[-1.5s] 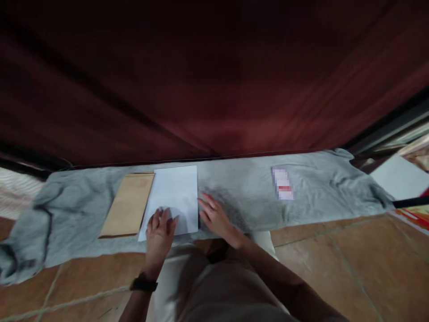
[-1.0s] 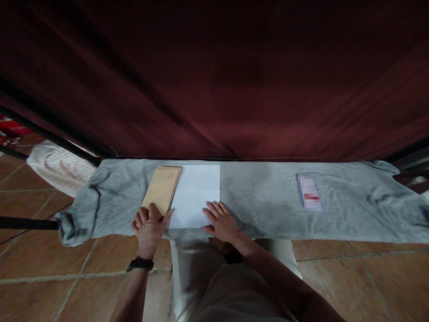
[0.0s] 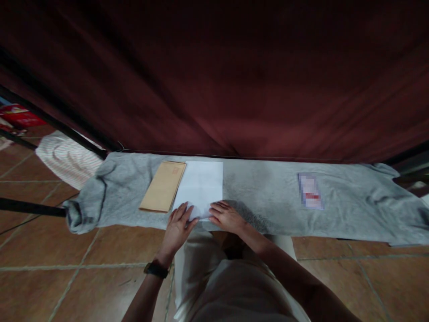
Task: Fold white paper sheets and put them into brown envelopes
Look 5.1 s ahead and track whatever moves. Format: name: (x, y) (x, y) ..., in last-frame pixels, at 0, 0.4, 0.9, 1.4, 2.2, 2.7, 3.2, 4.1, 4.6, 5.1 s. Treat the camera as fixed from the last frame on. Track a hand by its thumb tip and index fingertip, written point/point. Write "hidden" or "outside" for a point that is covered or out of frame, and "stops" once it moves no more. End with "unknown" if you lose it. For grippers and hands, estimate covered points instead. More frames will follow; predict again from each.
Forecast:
white paper sheet: (200, 190) (212, 186) (225, 189) (233, 197) (244, 193) (244, 198) (244, 195) (246, 188) stops
left hand: (196, 220)/(193, 208) (203, 219)/(202, 205) (210, 205)/(205, 188) (212, 219)/(230, 207) (224, 213)/(243, 207) (225, 216)/(244, 212) (229, 212)/(239, 211) (234, 194)/(230, 200) (231, 193)/(230, 195) (232, 189)/(228, 190)
right hand: (210, 220)/(209, 216) (231, 213)/(222, 212) (258, 213)/(248, 209) (263, 226)/(257, 216) (274, 221)/(267, 212) (273, 224)/(265, 215) (272, 223)/(267, 211) (274, 196)/(270, 201) (272, 194)/(271, 201) (270, 190)/(269, 195)

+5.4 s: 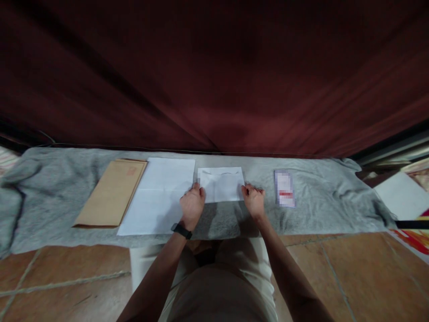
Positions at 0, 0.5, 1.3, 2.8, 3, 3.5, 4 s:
left hand: (201, 190)/(198, 189) (201, 185)/(197, 185) (201, 183)/(198, 183) (219, 194)/(216, 181) (218, 195)/(214, 182) (218, 196)/(215, 183) (218, 199)/(217, 187)
right hand: (243, 188)/(243, 191) (242, 184)/(244, 187) (242, 182)/(245, 183) (227, 190)/(227, 179) (237, 185)/(239, 174) (225, 172)/(225, 166) (227, 173)/(227, 170)

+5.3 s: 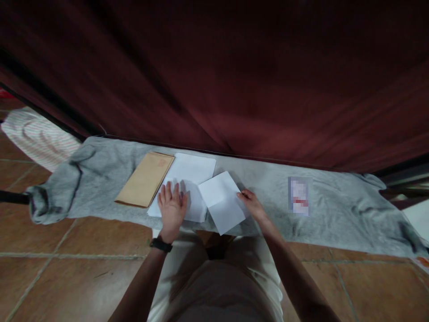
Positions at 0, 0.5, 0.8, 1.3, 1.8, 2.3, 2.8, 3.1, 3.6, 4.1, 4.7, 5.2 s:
white paper sheet: (224, 201) (220, 204) (220, 205) (227, 203) (240, 203) stops
left hand: (184, 195)/(177, 185) (144, 191)/(133, 191) unknown
right hand: (238, 194)/(240, 198) (232, 196)/(235, 200) (233, 196)/(235, 200) (242, 198)/(244, 203) (256, 203)/(256, 207) (244, 208)/(242, 196) (252, 209)/(253, 196) (242, 208)/(237, 197) (232, 209)/(225, 202) (229, 199)/(224, 192) (233, 192)/(230, 183) (247, 216)/(243, 204)

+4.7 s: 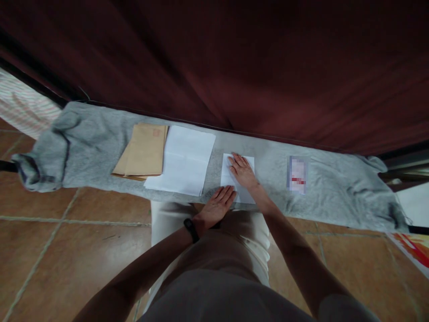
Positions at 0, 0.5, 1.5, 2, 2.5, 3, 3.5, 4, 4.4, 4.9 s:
left hand: (226, 204)/(236, 195) (226, 203)/(236, 195) (242, 193)/(242, 178) (232, 195)/(230, 179) (229, 203)/(233, 188) (226, 201)/(233, 189) (226, 195)/(230, 191) (225, 183)/(224, 184) (225, 178)/(225, 179) (224, 173)/(223, 174)
right hand: (231, 169)/(227, 160) (243, 192)/(239, 181) (238, 206)/(238, 192) (238, 205)/(238, 191) (240, 203)/(239, 191) (239, 203)/(238, 192) (248, 197)/(242, 193) (253, 185)/(250, 188) (252, 181)/(251, 183) (252, 176)/(251, 178)

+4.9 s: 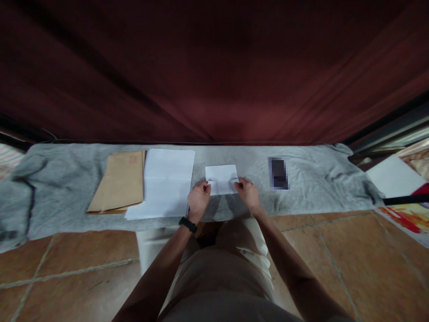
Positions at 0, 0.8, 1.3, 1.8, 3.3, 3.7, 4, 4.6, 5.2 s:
left hand: (209, 186)/(208, 188) (206, 185)/(207, 187) (205, 180)/(205, 183) (205, 174)/(205, 177) (217, 181)/(215, 173) (219, 183)/(213, 172) (218, 183)/(212, 171) (215, 184)/(212, 171) (219, 179)/(213, 169)
right hand: (236, 184)/(237, 186) (235, 180)/(236, 182) (234, 175)/(237, 177) (234, 171)/(238, 172) (222, 182)/(221, 171) (224, 182)/(224, 171) (232, 181)/(235, 170) (220, 183)/(217, 174) (223, 182)/(223, 172)

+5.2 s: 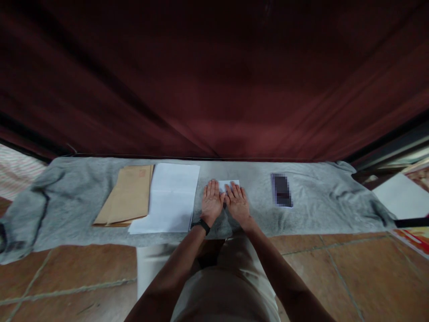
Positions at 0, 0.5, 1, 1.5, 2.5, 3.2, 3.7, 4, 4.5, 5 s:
right hand: (227, 197)/(227, 187) (232, 196)/(234, 186) (239, 197)/(240, 186) (224, 203)/(222, 193) (237, 192)/(239, 198) (236, 197)/(236, 196) (237, 195)/(233, 192) (238, 192)/(233, 189) (222, 214)/(221, 201) (232, 216)/(233, 201)

